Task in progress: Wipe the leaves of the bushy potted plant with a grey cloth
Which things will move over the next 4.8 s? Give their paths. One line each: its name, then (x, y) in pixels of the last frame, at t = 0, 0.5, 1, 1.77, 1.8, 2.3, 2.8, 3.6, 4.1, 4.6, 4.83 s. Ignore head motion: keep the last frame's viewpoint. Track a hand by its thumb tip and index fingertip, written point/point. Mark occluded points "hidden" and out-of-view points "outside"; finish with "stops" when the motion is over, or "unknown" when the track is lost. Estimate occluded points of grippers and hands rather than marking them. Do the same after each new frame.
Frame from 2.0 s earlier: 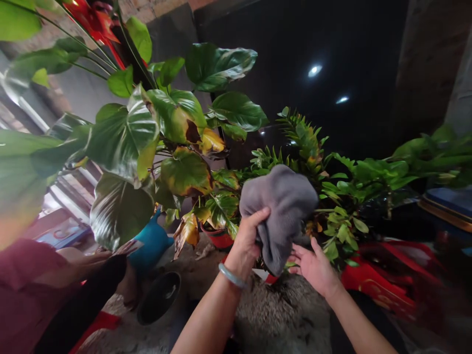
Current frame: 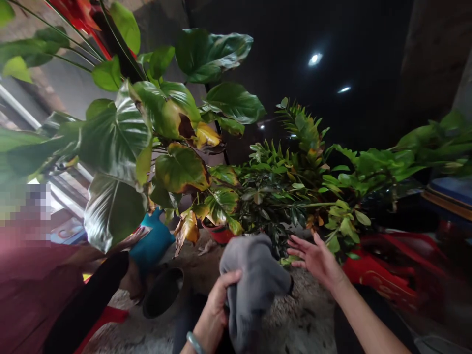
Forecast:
grey cloth: (252, 279) (286, 273) (276, 270) (236, 235) (233, 225) (275, 239) (260, 233) (240, 225) (237, 213) (266, 251) (284, 273)
left hand: (241, 270)/(242, 269) (284, 257)/(283, 250) (272, 259)/(269, 247) (225, 238)/(223, 236) (224, 232)/(222, 230) (259, 245)/(262, 237) unknown

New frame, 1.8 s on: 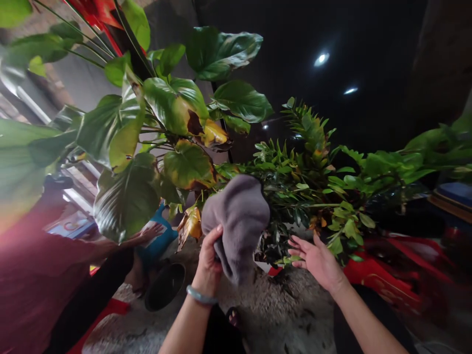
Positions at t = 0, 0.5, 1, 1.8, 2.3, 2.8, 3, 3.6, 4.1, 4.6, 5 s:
grey cloth: (237, 222) (280, 237) (264, 231) (244, 222) (242, 210) (271, 248) (288, 271) (280, 279) (257, 283) (257, 267) (262, 204)
left hand: (229, 229)/(227, 227) (264, 242)/(267, 235) unknown

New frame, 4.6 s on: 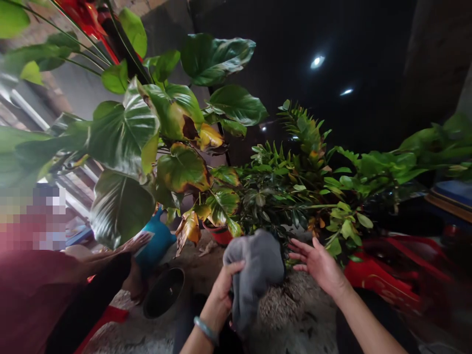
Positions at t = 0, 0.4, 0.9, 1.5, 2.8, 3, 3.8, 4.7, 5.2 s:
grey cloth: (255, 270) (259, 206) (268, 211) (279, 217) (251, 280) (256, 276) (276, 259) (236, 232) (257, 209)
left hand: (245, 259)/(246, 254) (251, 213)/(248, 211) unknown

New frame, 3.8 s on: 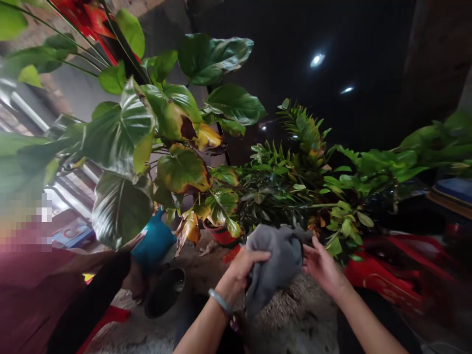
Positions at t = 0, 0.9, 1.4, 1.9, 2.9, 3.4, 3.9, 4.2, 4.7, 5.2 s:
grey cloth: (275, 259) (236, 232) (256, 209) (282, 224) (247, 245) (275, 258) (295, 272) (266, 232) (270, 222) (237, 225)
left hand: (272, 249)/(269, 240) (230, 240)/(229, 235) (243, 211)/(242, 208) (270, 222)/(269, 216) (232, 242)/(233, 241) (255, 254)/(258, 251) (284, 267)/(282, 247) (265, 233)/(261, 228) (262, 226)/(260, 223) (231, 231)/(232, 231)

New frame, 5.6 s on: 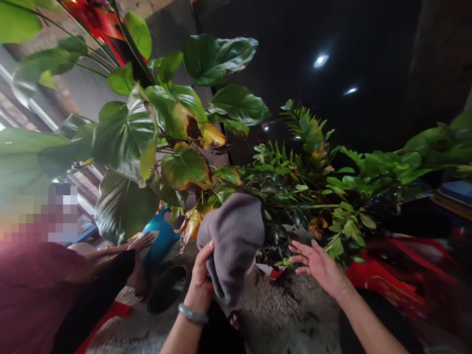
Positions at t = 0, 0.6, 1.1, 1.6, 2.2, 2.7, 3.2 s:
grey cloth: (233, 241) (247, 237) (285, 257) (299, 259) (257, 243) (276, 251) (271, 268)
left hand: (219, 243)/(219, 238) (236, 236)/(234, 232) (271, 250)/(268, 239) (287, 248)/(282, 238) (248, 231)/(248, 229) (271, 242)/(268, 236) (264, 257)/(262, 248)

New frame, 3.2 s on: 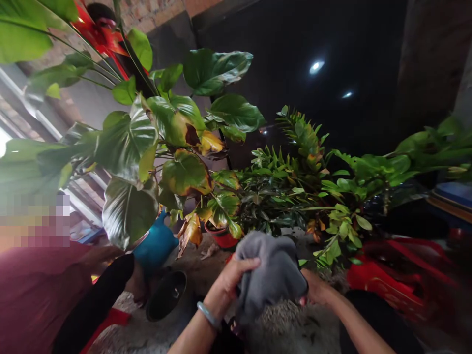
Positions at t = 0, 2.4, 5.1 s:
grey cloth: (269, 270) (231, 224) (269, 229)
left hand: (261, 259)/(260, 250) (223, 227)/(224, 221) (261, 222)/(262, 218)

